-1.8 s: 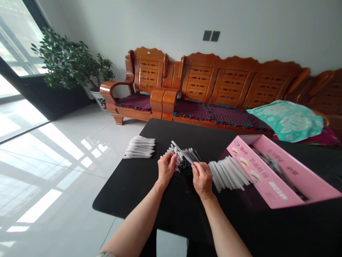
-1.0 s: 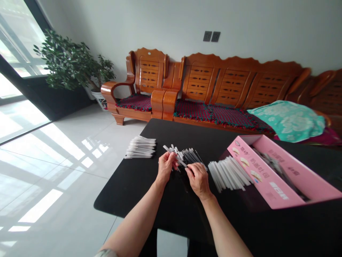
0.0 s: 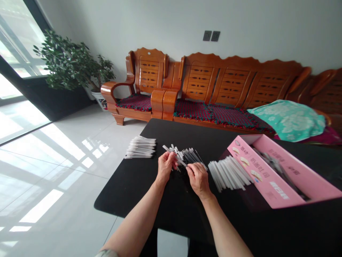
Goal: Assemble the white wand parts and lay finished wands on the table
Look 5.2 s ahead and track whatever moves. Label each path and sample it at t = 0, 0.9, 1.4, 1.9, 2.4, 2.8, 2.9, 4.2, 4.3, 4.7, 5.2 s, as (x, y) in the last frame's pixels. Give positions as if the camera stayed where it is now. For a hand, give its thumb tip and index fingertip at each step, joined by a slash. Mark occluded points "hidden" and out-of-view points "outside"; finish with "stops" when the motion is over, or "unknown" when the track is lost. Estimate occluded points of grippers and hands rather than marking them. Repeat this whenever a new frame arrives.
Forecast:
white wand tube: (175, 156) (175, 156) (174, 156) (172, 155) (167, 154) (171, 154) (165, 151) (189, 169) (189, 169) (188, 171) (195, 164)
left hand: (175, 152)/(176, 156) (175, 152)/(177, 157) (175, 152)/(176, 157) (172, 151)/(174, 155) (169, 150)/(170, 154) (170, 151)/(172, 154) (165, 149)/(168, 152) (183, 159)/(186, 160) (182, 158)/(185, 160) (182, 158)/(184, 160) (174, 152)/(174, 150)
right hand: (188, 167)/(186, 168) (188, 167)/(187, 168) (187, 167)/(187, 167) (188, 168)/(188, 169) (190, 167)/(189, 168) (190, 167)/(187, 167) (193, 167)/(190, 167) (190, 168)/(184, 174) (189, 167)/(184, 173) (188, 166)/(180, 171) (195, 165)/(191, 162)

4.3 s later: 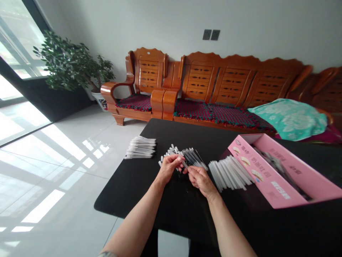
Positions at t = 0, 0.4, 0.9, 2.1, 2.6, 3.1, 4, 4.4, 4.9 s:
white wand tube: (189, 169) (189, 171) (196, 164) hidden hidden hidden hidden hidden hidden
white wand tube: hidden hidden hidden hidden hidden (142, 157) (180, 157) (175, 156) (174, 156)
left hand: (183, 158)/(185, 160) (182, 158)/(184, 160) (174, 152)/(174, 150) (172, 156)/(173, 157) (146, 158)/(149, 154) (149, 156)/(150, 155) (177, 153)/(179, 158) stops
right hand: (189, 167)/(185, 174) (188, 166)/(181, 172) (196, 165)/(191, 162) (214, 163)/(214, 164) (209, 163)/(209, 164) (208, 164)/(208, 164) (192, 167)/(190, 166) (189, 168)/(187, 169) (189, 168)/(186, 169)

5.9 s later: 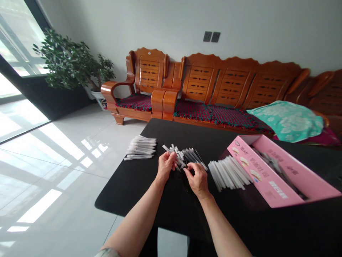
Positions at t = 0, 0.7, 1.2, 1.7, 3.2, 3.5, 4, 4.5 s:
white wand tube: (174, 156) (174, 155) (174, 155) (174, 155) (170, 154) (154, 149) (166, 151) (184, 163)
thin dark inner rod: hidden hidden hidden hidden (184, 165) (190, 162) (200, 158) hidden
left hand: (175, 152)/(176, 157) (175, 152)/(176, 157) (176, 152)/(176, 157) (176, 152)/(176, 157) (172, 151)/(174, 154) (156, 146)/(159, 149) (170, 150)/(172, 151) (176, 154)/(179, 155)
right hand: (186, 167)/(187, 167) (186, 167)/(186, 167) (187, 167)/(186, 167) (186, 167)/(186, 165) (188, 167)/(186, 167) (197, 165)/(194, 165) (203, 163)/(203, 162) (189, 167)/(187, 173)

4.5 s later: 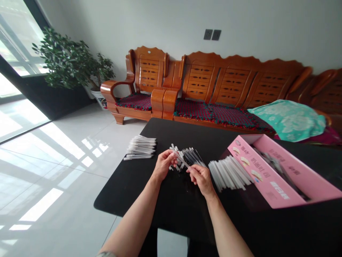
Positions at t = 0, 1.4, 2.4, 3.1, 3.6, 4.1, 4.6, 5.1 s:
white wand tube: (184, 163) (188, 171) (232, 174) hidden hidden hidden hidden hidden
white wand tube: hidden hidden hidden hidden (138, 158) (138, 163) (155, 162) (182, 160)
left hand: (176, 154)/(179, 155) (177, 153)/(178, 158) (176, 157)/(175, 152) (171, 154)/(170, 152) (144, 157)/(146, 152) (152, 160)/(155, 157) (168, 156)/(171, 156) (185, 163)/(187, 160)
right hand: (189, 167)/(187, 173) (186, 169)/(183, 174) (231, 168)/(230, 168) (213, 164)/(212, 164) (213, 163)/(212, 164) (213, 164)/(212, 164) (203, 164)/(201, 162) (195, 165)/(192, 166)

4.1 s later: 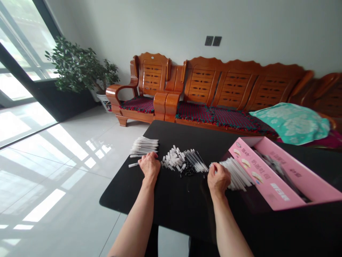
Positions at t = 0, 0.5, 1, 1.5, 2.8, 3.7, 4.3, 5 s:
white wand tube: (141, 163) (158, 162) (183, 161) (179, 157) (177, 158) (177, 157) (176, 157) (172, 154)
left hand: (154, 161)/(157, 158) (170, 156)/(173, 156) (186, 163)/(188, 160) (180, 154)/(181, 158) (179, 154)/(179, 159) (179, 154)/(179, 159) (179, 154)/(179, 158) (175, 152)/(176, 157)
right hand: (214, 165)/(213, 165) (204, 164)/(202, 163) (196, 166)/(193, 166) (192, 167)/(190, 165) stops

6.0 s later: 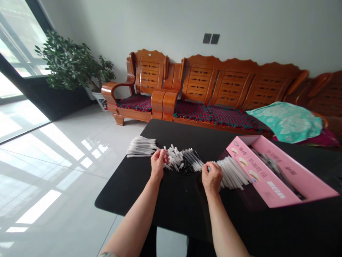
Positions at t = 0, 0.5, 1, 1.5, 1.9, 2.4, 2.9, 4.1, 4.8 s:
white wand tube: (162, 153) (179, 159) (186, 168) (186, 170) (187, 170) (199, 165) (229, 175) hidden hidden
white wand tube: hidden hidden hidden hidden hidden hidden hidden (142, 154) (150, 154)
left hand: (165, 149)/(167, 152) (179, 158)/(181, 156) (179, 159)/(183, 155) (177, 156)/(177, 160) (178, 156)/(178, 158) (174, 155)/(175, 151) (174, 159)/(174, 158) (148, 158)/(152, 152) (155, 156)/(159, 153)
right hand: (208, 164)/(205, 165) (187, 168)/(183, 164) (187, 167)/(181, 170) (183, 168)/(180, 173) (185, 168)/(180, 172) (199, 164)/(197, 160) (227, 170)/(227, 168) (211, 164)/(209, 165) (211, 163)/(209, 165)

